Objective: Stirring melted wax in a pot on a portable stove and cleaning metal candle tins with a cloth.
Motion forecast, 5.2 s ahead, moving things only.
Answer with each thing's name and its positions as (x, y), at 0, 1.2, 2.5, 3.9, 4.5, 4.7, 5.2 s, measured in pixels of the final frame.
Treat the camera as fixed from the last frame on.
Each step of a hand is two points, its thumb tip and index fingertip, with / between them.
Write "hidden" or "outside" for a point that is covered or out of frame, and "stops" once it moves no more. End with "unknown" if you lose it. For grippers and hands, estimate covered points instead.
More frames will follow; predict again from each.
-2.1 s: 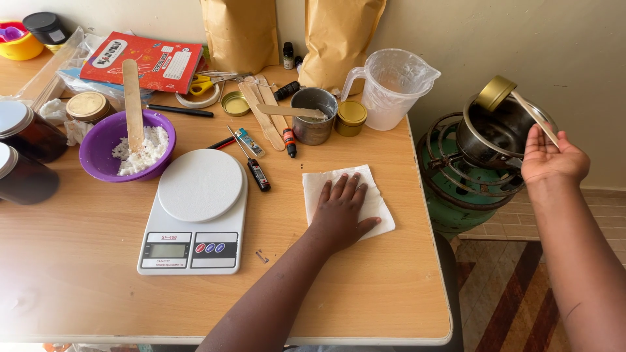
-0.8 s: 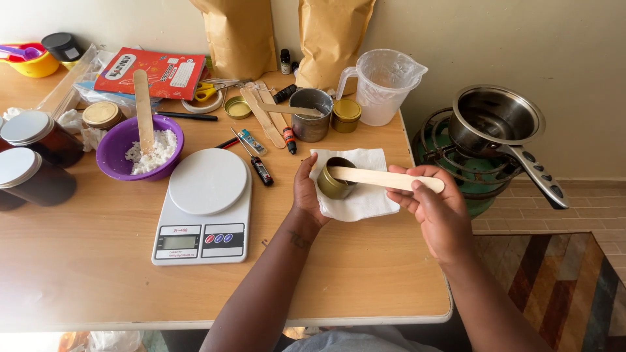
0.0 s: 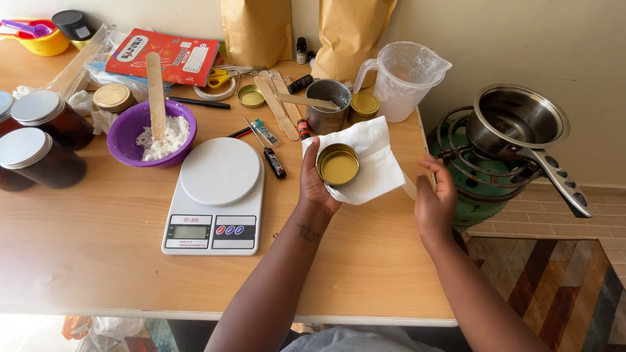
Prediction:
open gold metal candle tin: (337, 165) (368, 150) (373, 163) (365, 154) (369, 157) (367, 151) (366, 164)
long flat wooden stick: (408, 185) (424, 181) stops
white wiping cloth: (367, 164) (369, 172) (360, 185) (370, 167) (374, 177) (367, 174) (363, 183)
left hand: (318, 137)/(337, 141) (374, 155)/(347, 139) (381, 180)/(361, 151) (373, 167)/(340, 142) (360, 181)/(340, 126) (355, 172)/(348, 147) (377, 170)/(361, 142)
right hand: (420, 175)/(420, 162) (405, 149)/(378, 138) (399, 148)/(372, 145) (387, 144)/(383, 141) (391, 143)/(366, 136) (389, 144)/(369, 138) (390, 148)/(369, 143)

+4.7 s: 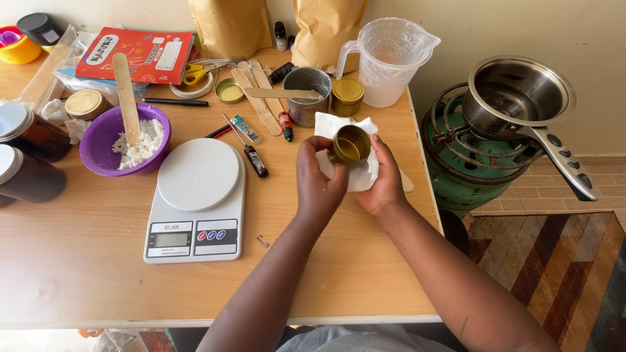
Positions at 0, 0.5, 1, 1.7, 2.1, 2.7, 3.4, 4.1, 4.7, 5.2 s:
open gold metal candle tin: (350, 145) (349, 159) (301, 136) (312, 161) (316, 162) (318, 163) (314, 162) (317, 175) (324, 169) (299, 151)
white wiping cloth: (352, 168) (349, 179) (357, 147) (325, 171) (321, 179) (326, 181) (329, 179) (327, 167) (346, 177) (394, 133)
left hand: (337, 168)/(328, 142) (359, 165)/(343, 135) (264, 132)/(298, 124) (296, 133)/(318, 136) (297, 133)/(318, 138) (304, 136)/(323, 142) (300, 134)/(315, 138) (316, 149)/(319, 155) (322, 154)/(327, 153) (267, 136)/(292, 127)
right hand: (373, 136)/(353, 129) (374, 140)/(353, 135) (373, 153)/(379, 134) (311, 198)/(313, 168) (302, 204)/(315, 183) (297, 202)/(319, 191) (335, 166)/(308, 184) (356, 168)/(338, 170) (358, 162)/(370, 174) (408, 141)/(396, 127)

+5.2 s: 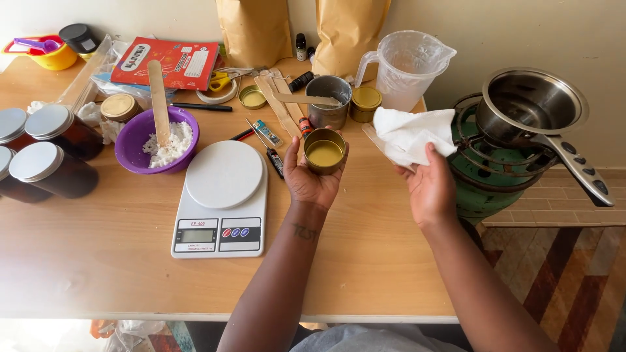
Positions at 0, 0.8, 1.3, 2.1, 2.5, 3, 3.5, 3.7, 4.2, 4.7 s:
open gold metal candle tin: (324, 152) (343, 157) (337, 168) (354, 149) (308, 146) (349, 170) (356, 161) (346, 155) (321, 142) (362, 144)
white wiping cloth: (415, 135) (373, 155) (357, 159) (394, 146) (393, 143) (364, 142) (410, 125) (353, 140) (348, 168) (394, 148)
left hand: (295, 137)/(317, 129) (334, 155)/(345, 128) (319, 145)/(332, 156) (343, 142)/(342, 136) (297, 128)/(281, 133) (336, 136)/(334, 140) (337, 141)/(354, 150) (334, 141)/(346, 140) (303, 130)/(320, 127) (378, 164)/(336, 127)
right hand: (430, 142)/(416, 130) (372, 164)/(363, 141) (372, 179)/(361, 146) (413, 141)/(400, 132) (400, 145)/(403, 129) (369, 154)/(369, 135) (405, 149)/(404, 125) (365, 170)/(353, 139) (365, 187)/(342, 176) (397, 147)/(394, 142)

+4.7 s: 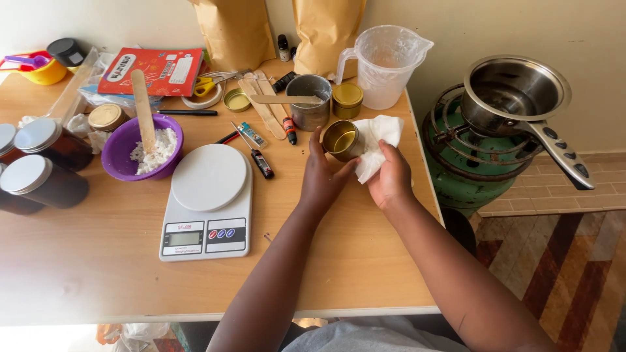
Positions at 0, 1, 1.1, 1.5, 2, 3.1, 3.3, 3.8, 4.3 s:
white wiping cloth: (378, 143) (364, 154) (367, 152) (367, 143) (342, 155) (327, 149) (257, 136) (246, 137) (249, 139)
left hand: (360, 159)/(316, 125) (393, 191)/(393, 159) (386, 192)/(390, 174) (360, 152)/(364, 147) (313, 137)/(315, 130) (317, 139)/(317, 141) (253, 137)/(248, 134) (248, 140)/(234, 136) (253, 142)/(242, 136)
right hand: (380, 141)/(378, 136) (394, 138)/(387, 135) (394, 140)/(389, 138) (392, 133)/(383, 116) (392, 130)/(364, 125) (327, 170)/(321, 164) (351, 162)/(343, 155) (317, 171)/(298, 162) (341, 177)/(327, 176)

